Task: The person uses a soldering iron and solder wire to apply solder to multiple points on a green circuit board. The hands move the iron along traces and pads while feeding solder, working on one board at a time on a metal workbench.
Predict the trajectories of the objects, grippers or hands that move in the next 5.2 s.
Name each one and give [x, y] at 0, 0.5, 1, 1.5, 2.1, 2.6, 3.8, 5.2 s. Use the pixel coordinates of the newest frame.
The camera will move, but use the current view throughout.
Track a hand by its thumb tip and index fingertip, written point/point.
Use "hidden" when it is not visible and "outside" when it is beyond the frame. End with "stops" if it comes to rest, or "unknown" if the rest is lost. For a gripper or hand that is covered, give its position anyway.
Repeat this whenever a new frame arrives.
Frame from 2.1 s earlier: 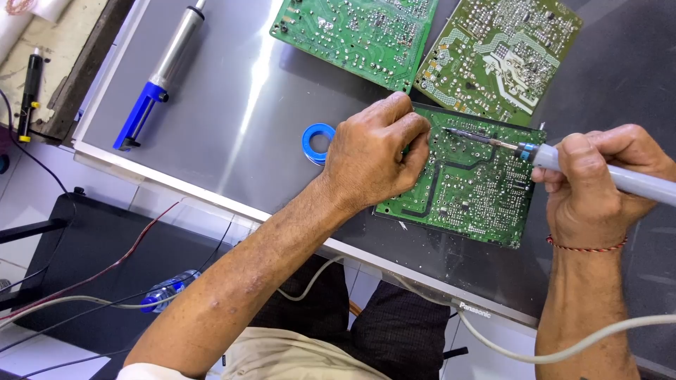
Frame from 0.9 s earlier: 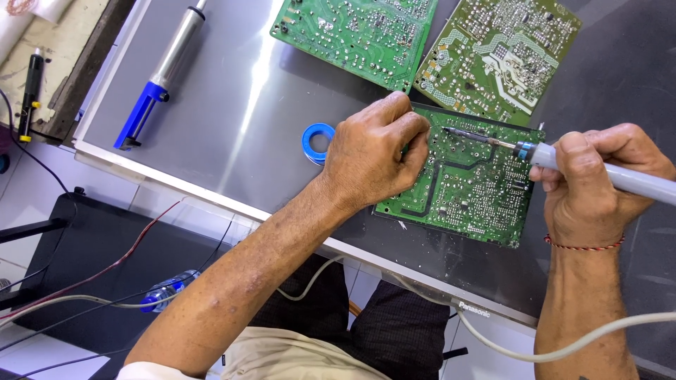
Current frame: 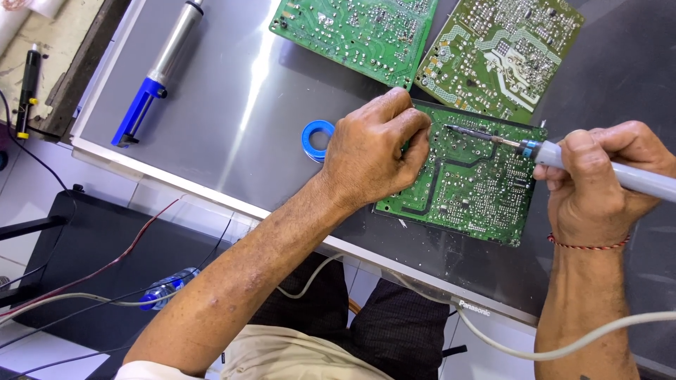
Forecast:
grey-handled soldering iron: [561, 156] [559, 155] [562, 156] [563, 156] [560, 158] [569, 159] [589, 169] [614, 141]
thin solder wire: [435, 126] [436, 126] [436, 126] [436, 126] [436, 126] [437, 121] [453, 138] [451, 123]
left hand: [423, 129]/[422, 128] [422, 128]/[422, 129] [423, 129]/[422, 130] [423, 130]/[422, 132] [422, 128]/[422, 132] [428, 127]/[426, 124] [440, 140]/[439, 141] [441, 126]/[441, 129]
right hand: [576, 132]/[583, 158] [576, 131]/[585, 158] [579, 132]/[583, 157] [581, 133]/[596, 163] [573, 139]/[591, 166] [589, 136]/[597, 160] [601, 142]/[611, 161] [638, 118]/[614, 124]

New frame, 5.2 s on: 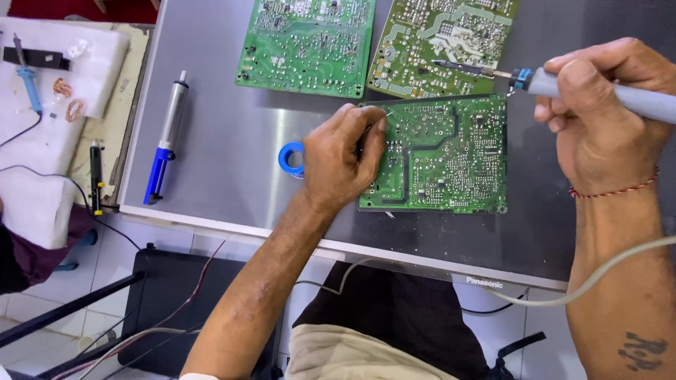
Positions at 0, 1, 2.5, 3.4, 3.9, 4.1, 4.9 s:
grey-handled soldering iron: [558, 87] [586, 101] [550, 121] [547, 126] stops
thin solder wire: [389, 116] [412, 128] [429, 131] stops
left hand: [379, 121]/[382, 124] [401, 132]/[402, 128] [417, 133]/[419, 130] stops
right hand: [569, 59]/[555, 71] [621, 67]/[585, 91] [560, 103]/[552, 109] [560, 108]/[555, 115] [556, 107]/[560, 115] [559, 109]/[561, 116] [562, 110]/[558, 115]

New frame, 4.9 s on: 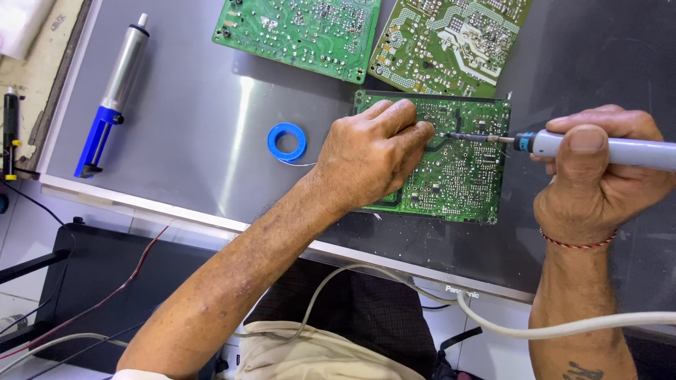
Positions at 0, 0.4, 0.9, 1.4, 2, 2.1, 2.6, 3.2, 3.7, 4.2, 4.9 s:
grey-handled soldering iron: [561, 146] [558, 145] [560, 146] [558, 145] [551, 146] [552, 147] [551, 146] [558, 148] [578, 138] [569, 137] [566, 137]
thin solder wire: [438, 133] [437, 132] [430, 133] [430, 133] [430, 134] [430, 134] [431, 133] [430, 133] [439, 115] [440, 122] [440, 122]
left hand: [423, 136]/[426, 135] [421, 133]/[426, 131] [412, 136]/[412, 137] [408, 137]/[412, 140] [409, 138]/[409, 143] [409, 138]/[411, 141] [410, 138]/[413, 141] [410, 137]/[416, 136] [420, 117]/[427, 114] [422, 119]/[421, 125] [420, 121]/[421, 128]
right hand: [586, 130]/[569, 134] [584, 130]/[565, 135] [584, 133]/[566, 135] [582, 132]/[567, 133] [576, 132]/[562, 133] [576, 134]/[561, 134] [578, 133]/[564, 136] [588, 136]/[565, 138] [618, 123]/[585, 126] [603, 125]/[580, 125] [596, 125]/[575, 125]

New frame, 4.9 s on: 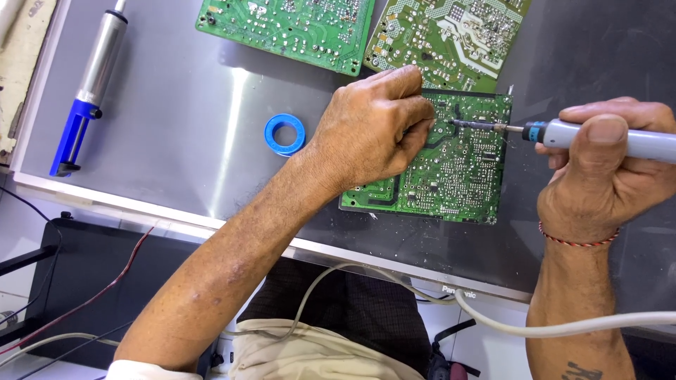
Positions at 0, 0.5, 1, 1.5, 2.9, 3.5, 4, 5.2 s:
left hand: [418, 117]/[419, 125] [415, 118]/[414, 127] [411, 120]/[407, 134] [413, 122]/[409, 133] [433, 116]/[427, 110] [439, 109]/[422, 113] [440, 109]/[419, 116] [424, 109]/[423, 108]
right hand: [606, 124]/[581, 123] [607, 124]/[587, 123] [604, 126]/[582, 125] [600, 128]/[576, 126] [620, 126]/[593, 123] [619, 124]/[602, 124] [611, 124]/[592, 125] [615, 124]/[601, 126]

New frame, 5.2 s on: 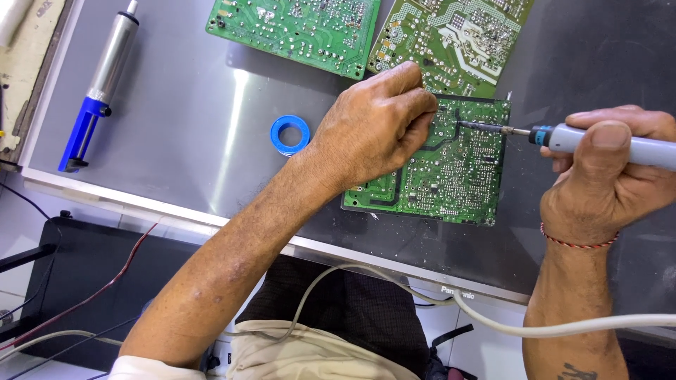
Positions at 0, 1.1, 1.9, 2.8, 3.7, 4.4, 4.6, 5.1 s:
grey-handled soldering iron: [577, 140] [575, 141] [571, 141] [577, 145] [562, 141] [554, 141] stops
thin solder wire: [441, 114] [444, 117] [445, 117] [436, 123] [428, 117] stops
left hand: [427, 112]/[425, 112] [433, 116]/[428, 111] [433, 118]/[429, 114] [424, 124]/[420, 120] [413, 117]/[409, 116] stops
right hand: [609, 129]/[596, 131] [608, 128]/[593, 131] [600, 129]/[578, 129] [614, 134]/[591, 136] [588, 131]/[566, 130] [579, 130]/[561, 131] stops

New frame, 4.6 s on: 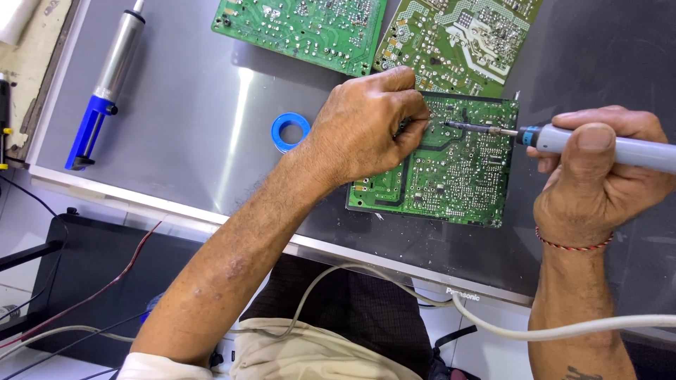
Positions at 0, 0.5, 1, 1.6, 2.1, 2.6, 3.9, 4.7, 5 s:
left hand: [421, 117]/[419, 119] [421, 117]/[418, 119] [422, 116]/[421, 118] [419, 116]/[415, 117] [417, 112]/[418, 110] [414, 112]/[422, 114] [407, 114]/[417, 117] [413, 122]/[420, 128] [414, 123]/[420, 129]
right hand: [592, 131]/[574, 132] [589, 132]/[573, 129] [592, 130]/[572, 131] [594, 130]/[573, 131] [598, 127]/[573, 128] [585, 128]/[569, 126] [578, 135]/[568, 131] [607, 132]/[580, 131] [597, 132]/[576, 133]

